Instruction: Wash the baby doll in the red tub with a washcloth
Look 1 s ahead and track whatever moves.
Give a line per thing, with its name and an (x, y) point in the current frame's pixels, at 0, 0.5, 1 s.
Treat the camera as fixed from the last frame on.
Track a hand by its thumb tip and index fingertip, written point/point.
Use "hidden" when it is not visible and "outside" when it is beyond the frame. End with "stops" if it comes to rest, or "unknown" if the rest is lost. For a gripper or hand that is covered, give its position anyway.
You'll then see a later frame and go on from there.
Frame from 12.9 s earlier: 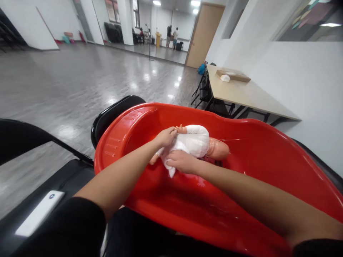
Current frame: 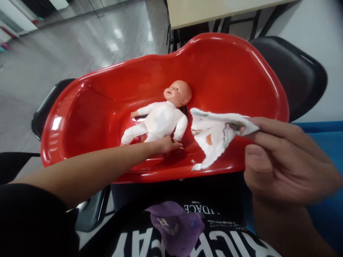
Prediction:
white patterned washcloth: (215, 134) (215, 136) (204, 137)
right hand: (243, 142)/(236, 132) (245, 140)/(234, 137) (229, 140)/(222, 135)

